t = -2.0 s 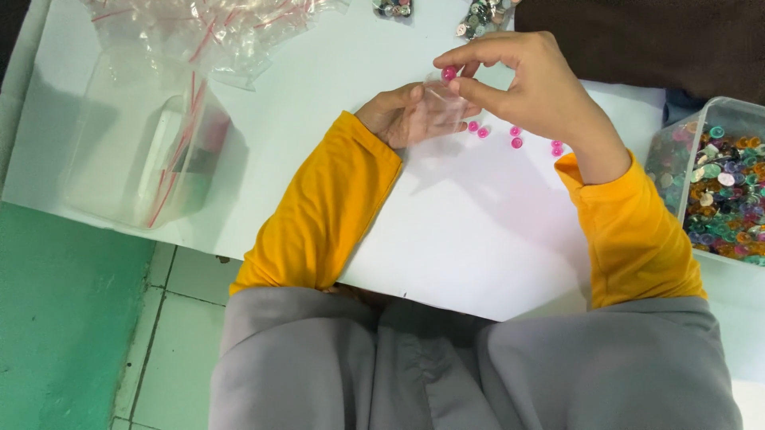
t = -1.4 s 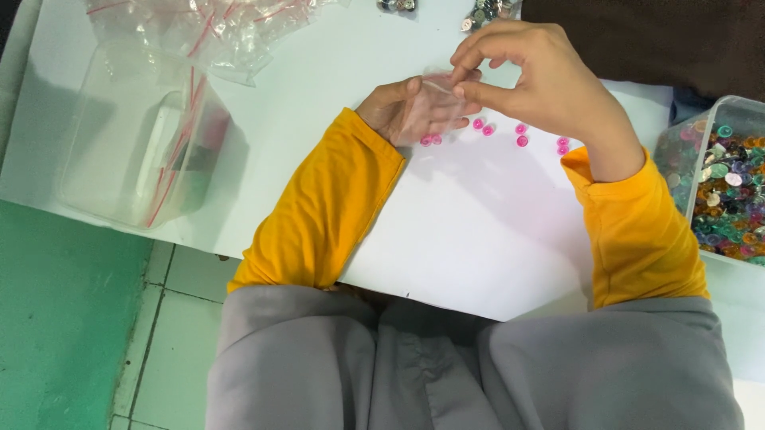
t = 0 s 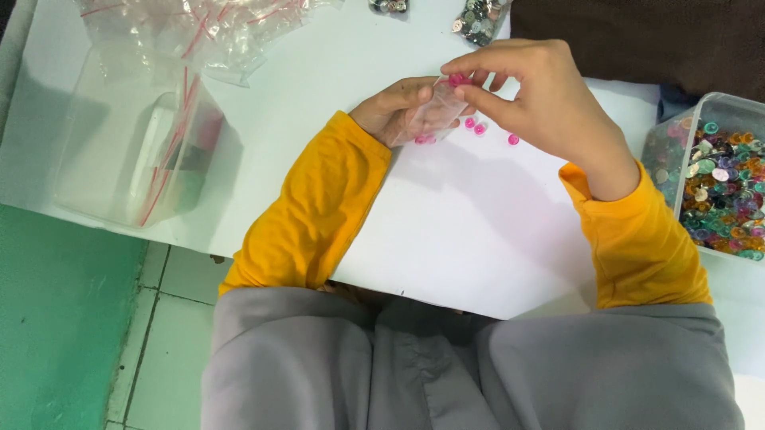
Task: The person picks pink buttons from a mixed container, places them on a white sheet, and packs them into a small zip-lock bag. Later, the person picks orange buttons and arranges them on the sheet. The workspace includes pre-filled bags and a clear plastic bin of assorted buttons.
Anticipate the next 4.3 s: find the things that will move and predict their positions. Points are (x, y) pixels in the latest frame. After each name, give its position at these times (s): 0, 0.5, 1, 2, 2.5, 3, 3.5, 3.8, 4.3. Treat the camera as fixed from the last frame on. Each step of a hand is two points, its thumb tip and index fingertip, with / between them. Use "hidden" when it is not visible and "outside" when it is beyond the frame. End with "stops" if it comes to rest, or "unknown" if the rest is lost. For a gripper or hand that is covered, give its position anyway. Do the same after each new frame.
small clear zip-lock bag: (430, 113) (414, 79) (430, 91) (467, 87) (486, 121) (490, 138) (484, 104) (487, 113) (487, 137)
pair of pink buttons: (458, 80) (413, 113) hidden hidden hidden hidden hidden hidden hidden
pair of pink buttons: hidden hidden (510, 115) (476, 111) hidden hidden hidden hidden hidden
pair of pink buttons: (475, 125) (475, 125) (489, 127) (511, 131) (553, 95) hidden hidden hidden hidden
pair of pink buttons: (513, 137) (513, 137) (513, 137) (513, 137) (513, 137) (536, 136) (553, 134) (544, 127) (523, 109)
left hand: (432, 92)/(470, 91) (396, 39)/(438, 37) (415, 54)/(452, 54) (449, 41)/(489, 43) (485, 89)/(522, 89) (493, 110)/(527, 114) (472, 63)/(511, 64) (485, 78)/(521, 80) (500, 108)/(528, 118)
right hand: (454, 88)/(446, 74) (484, 110)/(479, 88) (504, 120)/(496, 113) (511, 141)/(513, 119) (546, 106)/(544, 94) (534, 113)/(519, 108) (555, 135)/(563, 122) (558, 134)/(561, 138) (519, 116)/(519, 106)

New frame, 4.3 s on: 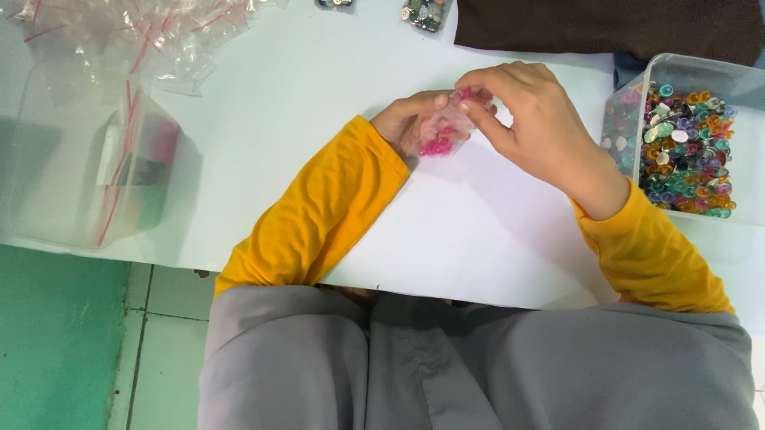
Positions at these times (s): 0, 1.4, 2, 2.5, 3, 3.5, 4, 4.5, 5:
small clear zip-lock bag: (442, 127) (465, 95) (477, 95) (488, 86) (488, 86) (488, 100) (487, 106) (486, 100) (493, 87)
left hand: (449, 96)/(481, 103) (455, 113)/(458, 88) (450, 123)/(464, 97) (458, 125)/(468, 101) (465, 131)/(464, 107) (463, 133)/(463, 111) (469, 135)/(458, 109) (466, 137)/(468, 109) (463, 128)/(465, 99)
right hand: (463, 102)/(463, 92) (463, 120)/(466, 101) (471, 122)/(471, 102) (472, 112)/(477, 98) (470, 114)/(476, 98) (472, 121)/(469, 100) (465, 114)/(461, 112) (465, 118)/(476, 91) (474, 118)/(476, 91)

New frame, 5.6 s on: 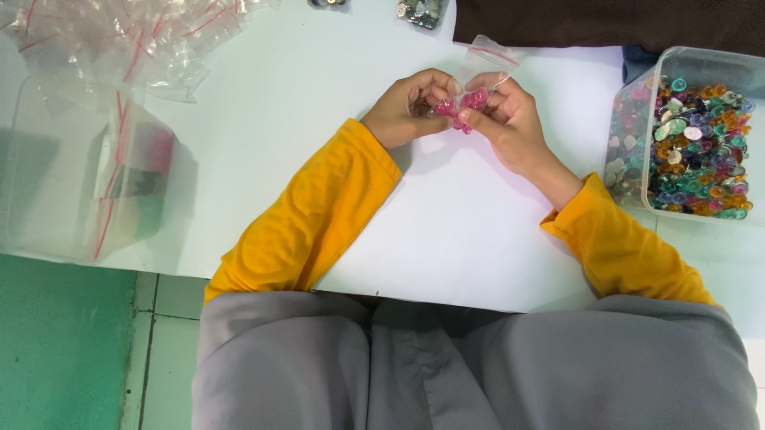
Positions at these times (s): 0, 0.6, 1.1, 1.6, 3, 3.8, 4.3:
small clear zip-lock bag: (476, 86) (478, 76) (471, 90) (462, 97) (461, 85) (463, 92) (478, 78)
left hand: (455, 124)/(459, 95) (456, 118)/(456, 104) (460, 122)/(456, 113) (459, 128)/(456, 121) (454, 103)/(451, 107) (459, 107)/(457, 105) (448, 105)/(444, 105)
right hand: (461, 114)/(469, 90) (466, 108)/(464, 89) (476, 98)/(477, 97) (472, 104)/(468, 102) (465, 107)/(469, 93) (472, 103)/(483, 93) (480, 97)/(490, 83)

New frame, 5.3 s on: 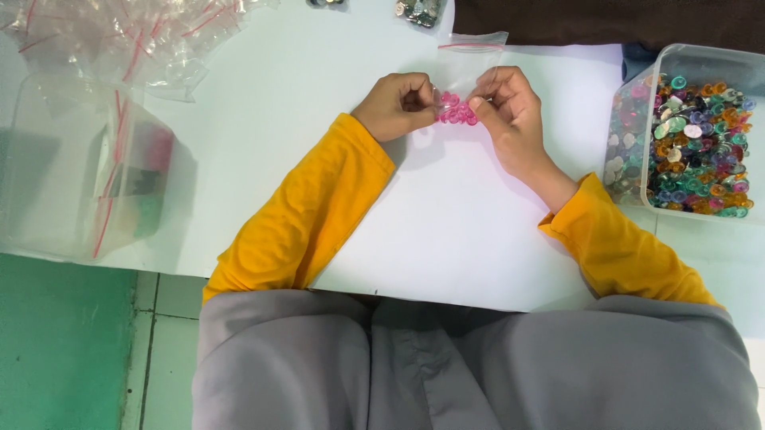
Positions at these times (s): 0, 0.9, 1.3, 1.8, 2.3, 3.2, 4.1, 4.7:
small clear zip-lock bag: (465, 81) (460, 86) (465, 90) (471, 86) (463, 88) (462, 95) (448, 123) (452, 126)
left hand: (439, 114)/(419, 110) (447, 105)/(440, 111) (450, 108)/(446, 109) (446, 104)/(448, 98) (448, 112)/(444, 113) (453, 121)/(452, 105) (445, 103)/(434, 99) (445, 94)/(430, 105)
right hand: (474, 99)/(482, 87) (464, 106)/(472, 86) (453, 118)/(463, 89) (472, 99)/(465, 93) (468, 102)/(464, 103) (462, 111)/(469, 102) (479, 93)/(481, 97) (469, 96)/(479, 104)

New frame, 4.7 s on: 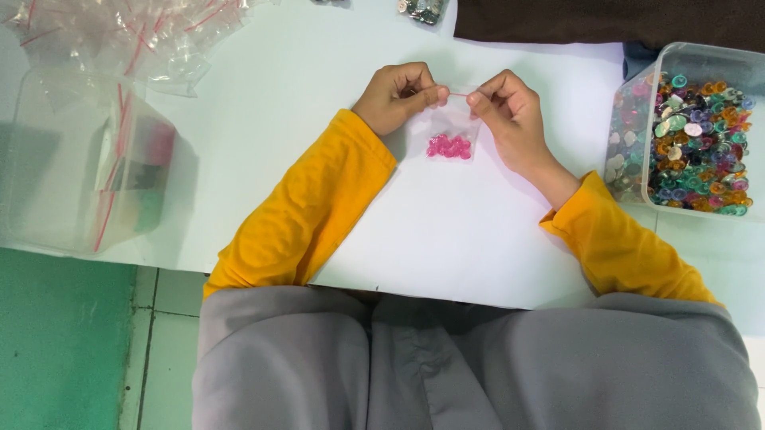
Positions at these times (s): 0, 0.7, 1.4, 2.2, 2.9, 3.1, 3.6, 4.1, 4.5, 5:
small clear zip-lock bag: (453, 124) (454, 133) (453, 126) (453, 135) (456, 110) (471, 96) (458, 91) (454, 83) (451, 86) (341, 138)
left hand: (446, 91)/(431, 103) (456, 103)/(446, 111) (447, 90)/(420, 97) (454, 102)/(447, 108) (441, 84)/(442, 73) (452, 121)/(446, 106) (446, 112)/(440, 108) (443, 108)/(442, 101) (444, 116)/(448, 99) (325, 155)/(320, 145)
right hand: (470, 94)/(480, 103) (460, 109)/(469, 110) (472, 92)/(475, 103) (459, 107)/(462, 108) (455, 111)/(452, 112) (463, 100)/(462, 99) (456, 109)/(456, 113) (458, 112)/(452, 96) (453, 114)/(456, 103) (357, 140)/(356, 135)

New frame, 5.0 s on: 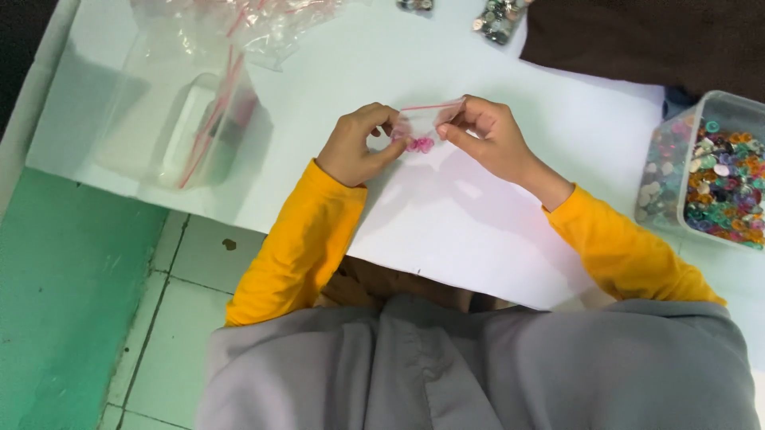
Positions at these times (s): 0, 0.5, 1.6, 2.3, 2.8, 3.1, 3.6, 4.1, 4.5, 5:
small clear zip-lock bag: (424, 125) (190, 119) (194, 168) (212, 159) (212, 159) (212, 159) (212, 159) (212, 159) (212, 159) hidden
left hand: (405, 139)/(403, 129) (148, 137)/(144, 130) (175, 199)/(183, 173) (197, 173)/(176, 160) (320, 169)/(314, 160) (368, 165)/(364, 148) (489, 171)/(494, 154) (679, 173)/(701, 159) (668, 229)/(721, 166) (655, 214)/(678, 174)
right hand: (439, 130)/(438, 125) (208, 92)/(172, 93) (206, 116)/(182, 157) (193, 103)/(161, 107) (316, 162)/(306, 142) (367, 157)/(357, 133) (511, 165)/(518, 136) (693, 206)/(734, 178) (691, 238)/(717, 175) (685, 218)/(709, 170)

